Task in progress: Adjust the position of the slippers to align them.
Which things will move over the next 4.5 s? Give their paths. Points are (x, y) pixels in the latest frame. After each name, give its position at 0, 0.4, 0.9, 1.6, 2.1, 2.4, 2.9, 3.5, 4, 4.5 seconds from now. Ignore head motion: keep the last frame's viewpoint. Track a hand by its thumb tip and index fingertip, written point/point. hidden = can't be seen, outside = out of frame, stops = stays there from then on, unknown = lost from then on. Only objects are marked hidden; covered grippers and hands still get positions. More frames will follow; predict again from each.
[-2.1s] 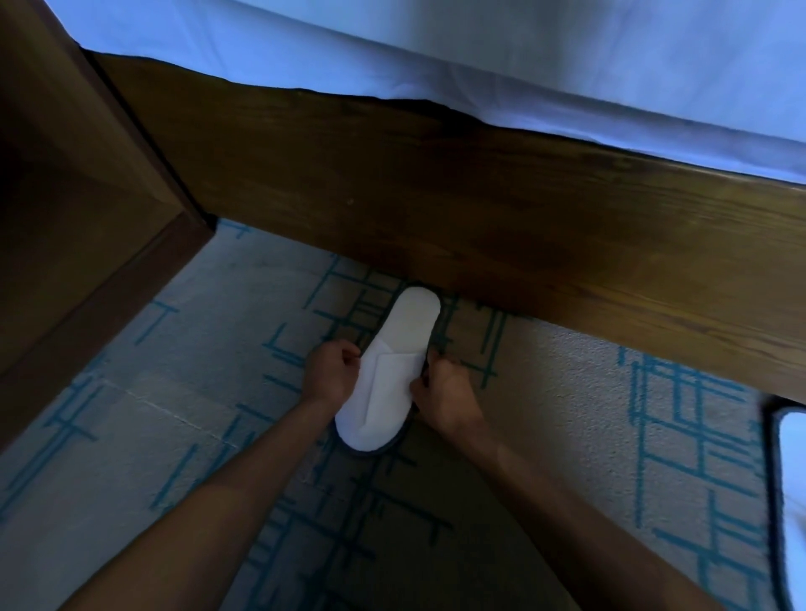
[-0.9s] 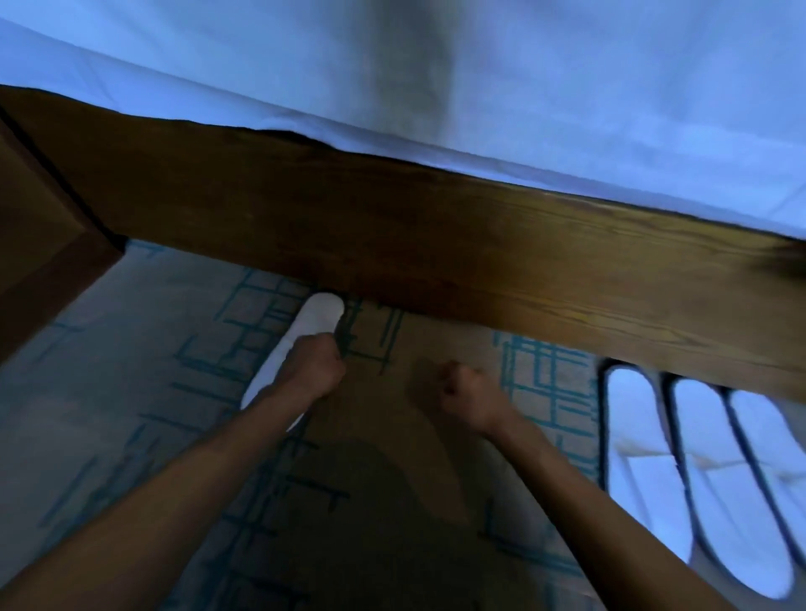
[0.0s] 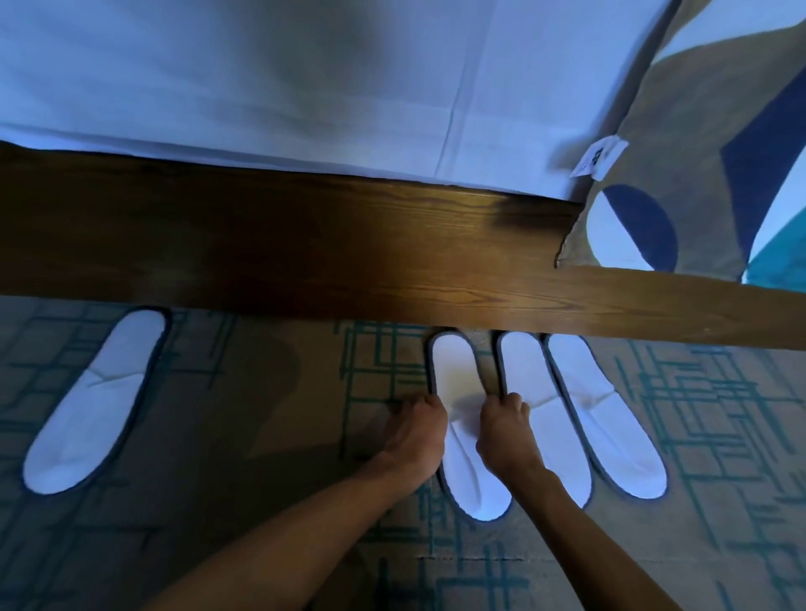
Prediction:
white slipper with dark trim: (465, 426) (432, 419) (279, 413) (204, 407) (198, 407) (194, 404) (191, 404) (189, 404) (185, 394) (185, 394)
left hand: (423, 420)/(424, 401) (389, 409)/(394, 412) (222, 409)/(226, 418) (135, 401)/(148, 392) (134, 405)/(146, 397) (133, 398)/(150, 368) (138, 396)/(156, 362) (137, 401)/(146, 366) (109, 404)/(102, 422) (301, 407)/(298, 417)
right hand: (497, 430)/(492, 412) (460, 422)/(463, 402) (294, 414)/(299, 417) (208, 402)/(222, 380) (192, 411)/(209, 377) (192, 406)/(207, 374) (189, 410)/(211, 370) (189, 407)/(208, 364) (201, 414)/(207, 404) (433, 447)/(431, 445)

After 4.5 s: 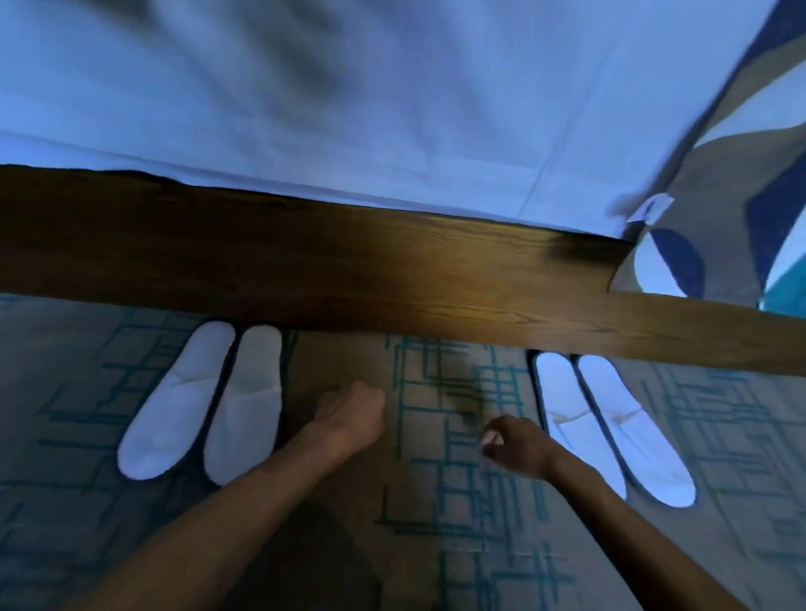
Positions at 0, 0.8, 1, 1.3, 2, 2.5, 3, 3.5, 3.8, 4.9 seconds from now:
white slipper with dark trim: (576, 421) (569, 435) (578, 435) (617, 441) (625, 439) (609, 434) (613, 431) (650, 429) stops
white slipper with dark trim: (636, 430) (636, 430) (636, 430) (636, 430) (636, 430) (636, 430) (636, 430) (636, 430) (683, 445) (656, 443)
left hand: (371, 410)/(366, 420) (536, 438)/(536, 427) (550, 438)/(546, 428) (583, 438)/(575, 438) (581, 441)/(586, 432) (567, 449)/(565, 427) (567, 452)/(556, 424) (606, 437)/(598, 419) (656, 457)/(653, 438) (655, 449)/(634, 437)
right hand: (488, 451)/(484, 450) (597, 453)/(600, 427) (603, 453)/(608, 428) (643, 464)/(645, 438) (643, 458)/(645, 446) (620, 453)/(627, 436) (622, 450)/(625, 426) (697, 443)/(690, 428) (705, 475)/(710, 442) (670, 467)/(684, 436)

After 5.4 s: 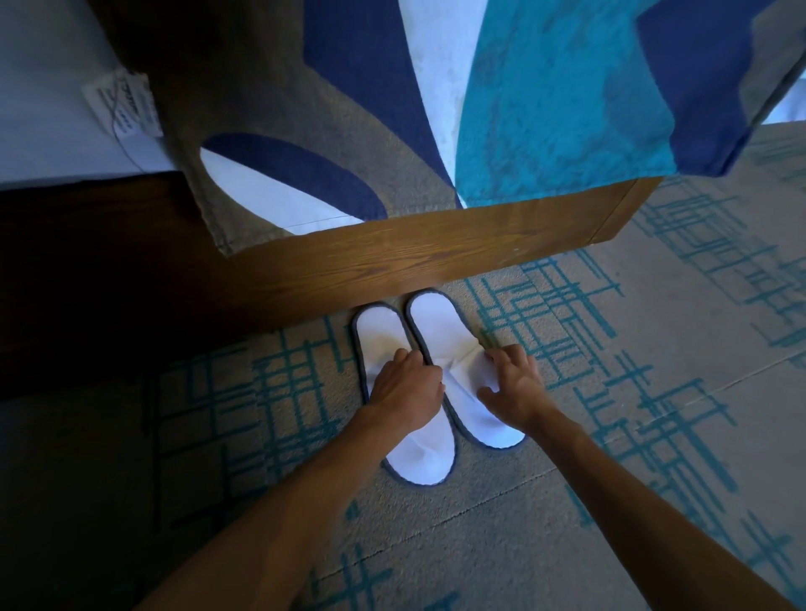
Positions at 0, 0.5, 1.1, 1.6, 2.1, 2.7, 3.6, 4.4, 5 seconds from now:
white slipper with dark trim: (463, 368) (461, 364) (466, 362) (485, 356) stops
left hand: (442, 377)/(432, 377) (437, 368)/(446, 355) (431, 373)/(435, 345) (448, 369)/(450, 343) (454, 364)/(453, 341) (456, 356)/(457, 337) (454, 351)/(457, 338) (401, 369)/(401, 376) (4, 491)/outside
right hand: (478, 389)/(490, 351) (468, 417)/(488, 374) (433, 466)/(464, 410) (455, 461)/(482, 404) (453, 469)/(483, 404) (458, 462)/(487, 399) (462, 459)/(488, 397) (469, 449)/(486, 398) (325, 431)/(343, 416)

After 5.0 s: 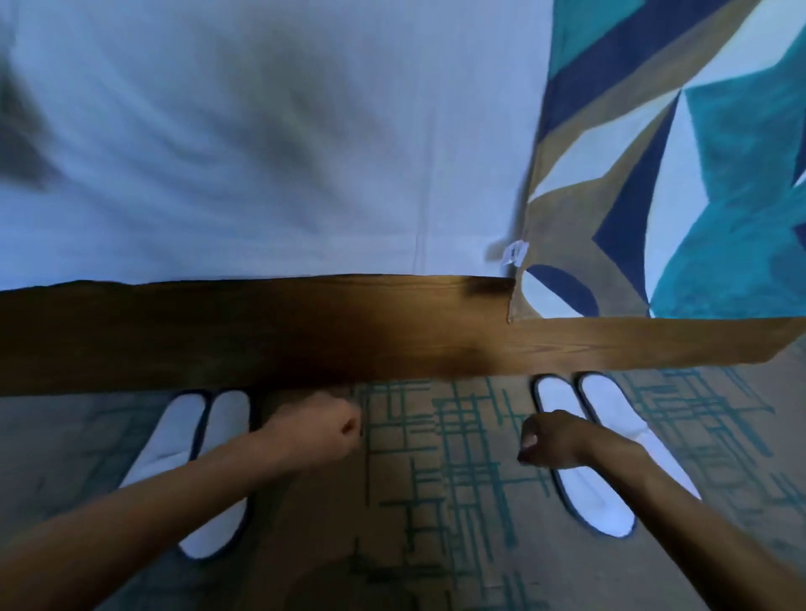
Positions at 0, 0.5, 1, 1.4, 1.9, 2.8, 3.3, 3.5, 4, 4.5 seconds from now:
white slipper with dark trim: (161, 451) (161, 451) (161, 469) (164, 471) (162, 470) (159, 468) (156, 475) (162, 475) stops
white slipper with dark trim: (220, 485) (220, 485) (217, 469) (216, 470) (214, 468) (215, 465) (209, 472) stops
left hand: (359, 431)/(350, 445) (139, 527)/(145, 506) (145, 581)/(170, 488) (148, 567)/(173, 490) (145, 562)/(170, 497) (136, 564)/(164, 502) (120, 493)/(128, 469) (149, 513)/(150, 468) (145, 520)/(151, 474) (143, 522)/(150, 476)
right hand: (518, 457)/(525, 452) (290, 465)/(292, 452) (200, 555)/(196, 460) (199, 565)/(192, 465) (185, 566)/(202, 459) (179, 560)/(204, 459) (196, 503)/(210, 444) (189, 527)/(212, 452) (183, 530)/(212, 457) (184, 533)/(214, 457)

